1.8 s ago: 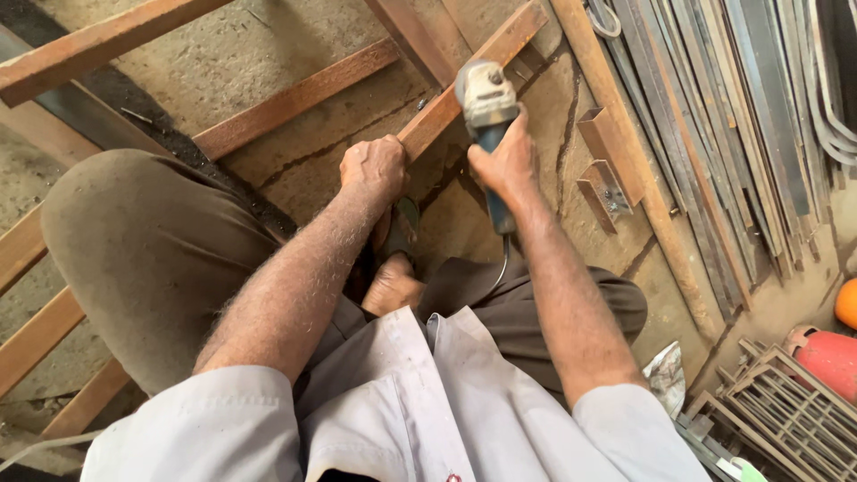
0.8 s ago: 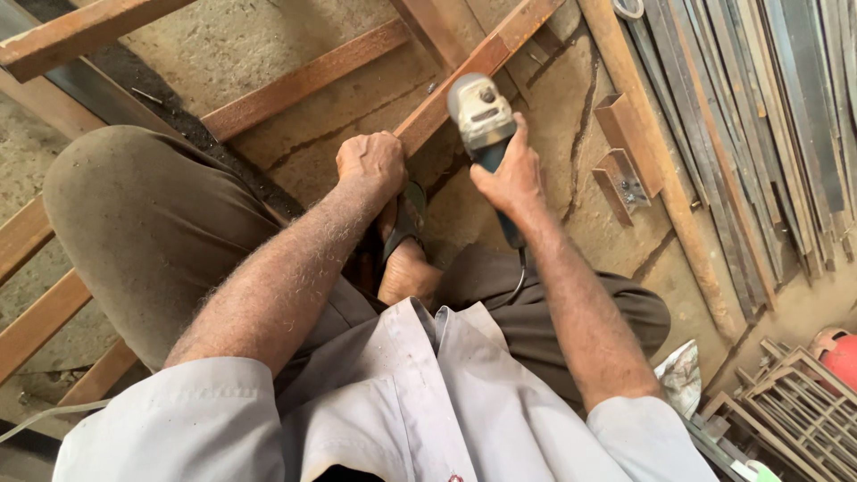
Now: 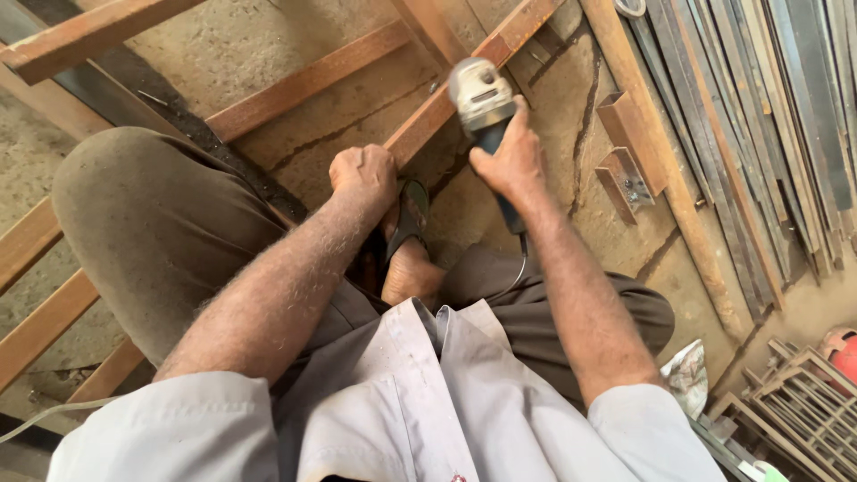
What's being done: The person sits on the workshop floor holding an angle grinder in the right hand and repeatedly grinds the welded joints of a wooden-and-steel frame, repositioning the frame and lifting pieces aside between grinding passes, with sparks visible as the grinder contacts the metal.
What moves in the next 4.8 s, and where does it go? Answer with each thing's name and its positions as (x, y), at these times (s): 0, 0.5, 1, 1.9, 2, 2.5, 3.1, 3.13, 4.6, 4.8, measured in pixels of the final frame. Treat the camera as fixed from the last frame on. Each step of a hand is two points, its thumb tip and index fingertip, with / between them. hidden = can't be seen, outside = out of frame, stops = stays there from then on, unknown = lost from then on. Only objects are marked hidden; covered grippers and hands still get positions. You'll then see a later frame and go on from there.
right hand: (477, 153)/(525, 95) (469, 155)/(514, 95) (473, 150)/(520, 89) (474, 174)/(519, 115) (476, 178)/(521, 117) (456, 172)/(499, 103) (464, 189)/(504, 125) (462, 191)/(502, 127) (471, 160)/(518, 103) (505, 118)/(555, 76)

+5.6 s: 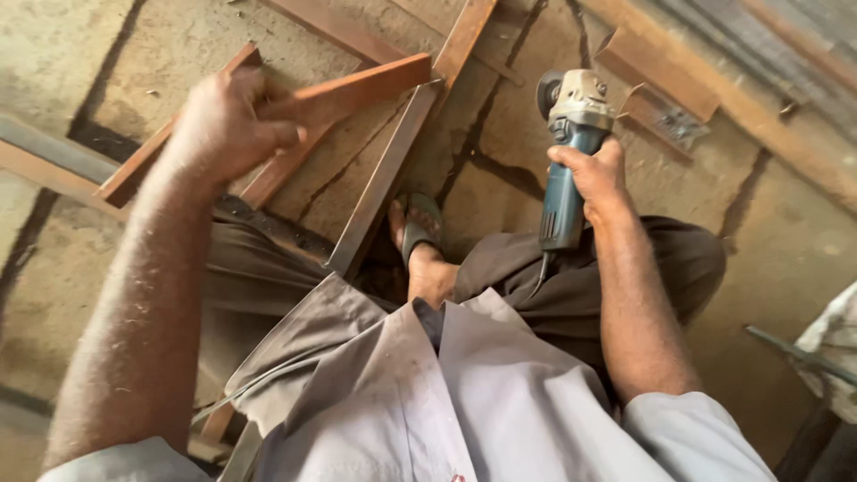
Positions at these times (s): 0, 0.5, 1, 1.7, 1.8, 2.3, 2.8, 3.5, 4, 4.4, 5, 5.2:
short rusty rectangular steel tube: (328, 99) (356, 108) (384, 124) (418, 127) (422, 126) (434, 127) (437, 125) (437, 130) stops
left hand: (296, 136)/(286, 106) (378, 90)/(365, 76) (391, 138)/(376, 122) (412, 187)/(395, 177) (413, 183)/(402, 177) (417, 169)/(417, 169) (421, 170)/(417, 170) (419, 173)/(414, 173) (416, 176)/(410, 175) (414, 176)/(408, 174) (418, 180)/(411, 175) (417, 183)/(410, 176)
right hand: (553, 149)/(567, 140) (532, 158)/(551, 148) (530, 167)/(546, 152) (485, 163)/(515, 119) (477, 152)/(508, 92) (490, 128)/(525, 65) (484, 119)/(520, 51) (483, 152)/(519, 84) (479, 133)/(516, 66) (477, 117)/(517, 51) (486, 98)/(524, 32) (485, 97)/(525, 32)

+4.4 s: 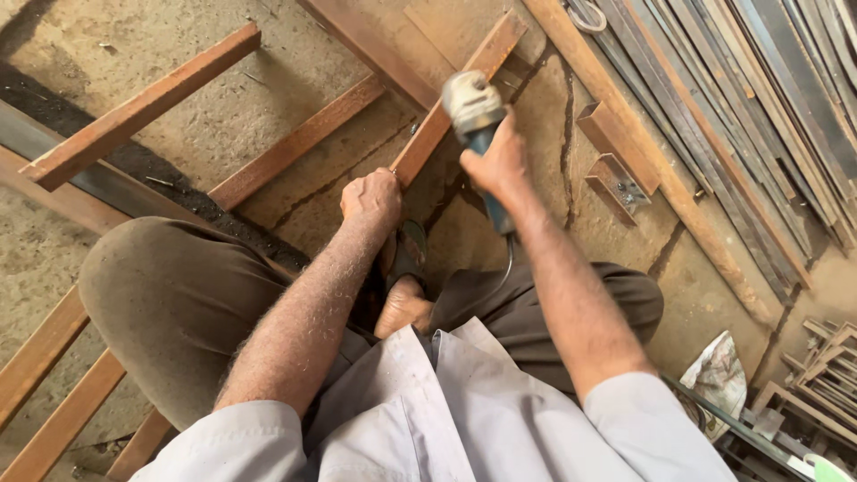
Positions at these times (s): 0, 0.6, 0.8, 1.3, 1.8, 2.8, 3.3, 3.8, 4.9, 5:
right hand: (465, 150)/(512, 97) (478, 133)/(522, 82) (477, 132)/(522, 82) (482, 135)/(528, 87) (489, 149)/(535, 101) (483, 154)/(526, 101) (474, 167)/(519, 112) (470, 196)/(510, 140) (465, 170)/(505, 109) (469, 157)/(513, 100)

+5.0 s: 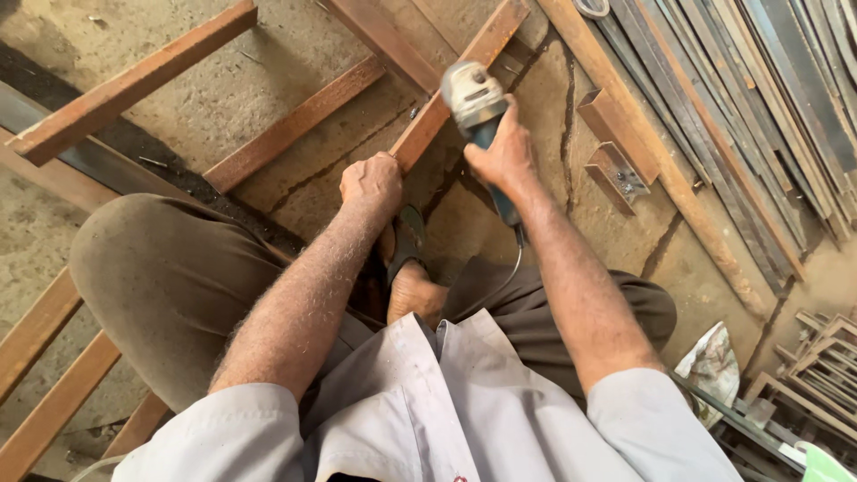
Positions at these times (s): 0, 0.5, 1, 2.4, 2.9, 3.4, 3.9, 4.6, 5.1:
left hand: (389, 180)/(383, 173) (390, 179)/(387, 165) (400, 171)/(394, 159) (402, 166)/(386, 158) (398, 185)/(387, 172) (391, 177)/(390, 173) (393, 189)/(387, 179) (385, 183)/(381, 177) (395, 195)/(384, 181)
right hand: (469, 144)/(513, 86) (469, 176)/(505, 126) (494, 159)/(532, 119) (491, 159)/(524, 123) (456, 138)/(498, 72) (461, 124)/(503, 63) (466, 103)/(508, 48) (460, 118)/(505, 58) (476, 134)/(516, 77)

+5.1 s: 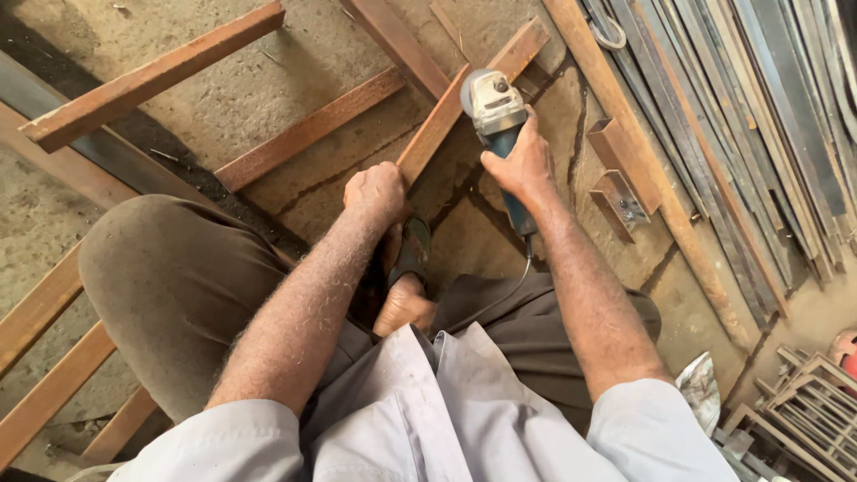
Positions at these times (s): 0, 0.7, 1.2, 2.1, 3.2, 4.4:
short rusty rectangular steel tube: (422, 145) (419, 148) (421, 148) (423, 146) (409, 157) (414, 155)
left hand: (400, 204)/(391, 189) (392, 195)/(388, 186) (397, 192)/(391, 184) (394, 197)/(389, 186) (384, 214)/(361, 200) (382, 218)/(365, 201)
right hand: (486, 151)/(530, 99) (460, 165)/(505, 106) (460, 172)/(502, 111) (459, 185)/(499, 124) (467, 183)/(507, 125) (471, 191)/(511, 131)

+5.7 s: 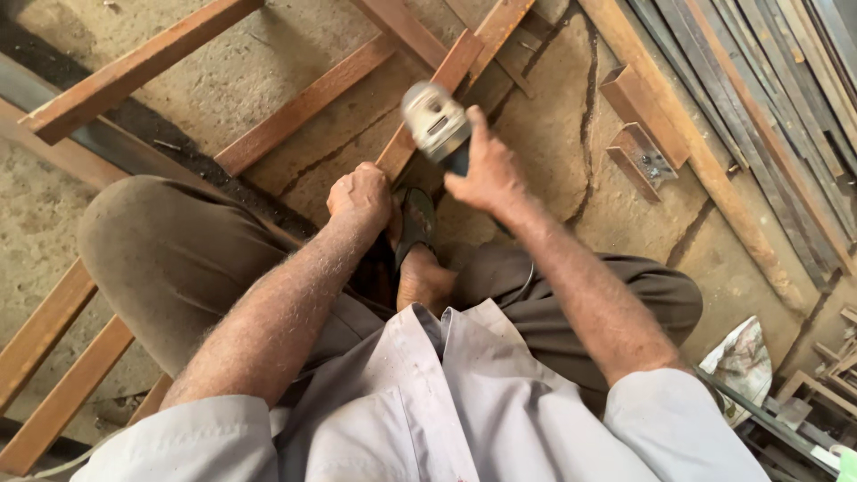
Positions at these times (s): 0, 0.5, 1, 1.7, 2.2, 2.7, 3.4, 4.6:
short rusty rectangular steel tube: (408, 134) (409, 132) (394, 132) (339, 47) (389, 69) (376, 94) (413, 108) (436, 110)
left hand: (385, 198)/(366, 184) (389, 200)/(366, 187) (372, 197)/(352, 173) (330, 15)/outside (428, 27)/(420, 3) (342, 124)/(326, 128) (396, 186)/(372, 152) (411, 167)/(408, 164)
right hand: (452, 175)/(482, 103) (487, 110)/(531, 47) (461, 160)/(489, 113) (526, 160)/(545, 137) (514, 178)/(536, 153) (510, 176)/(529, 152) (484, 163)/(518, 122) (486, 104)/(530, 35)

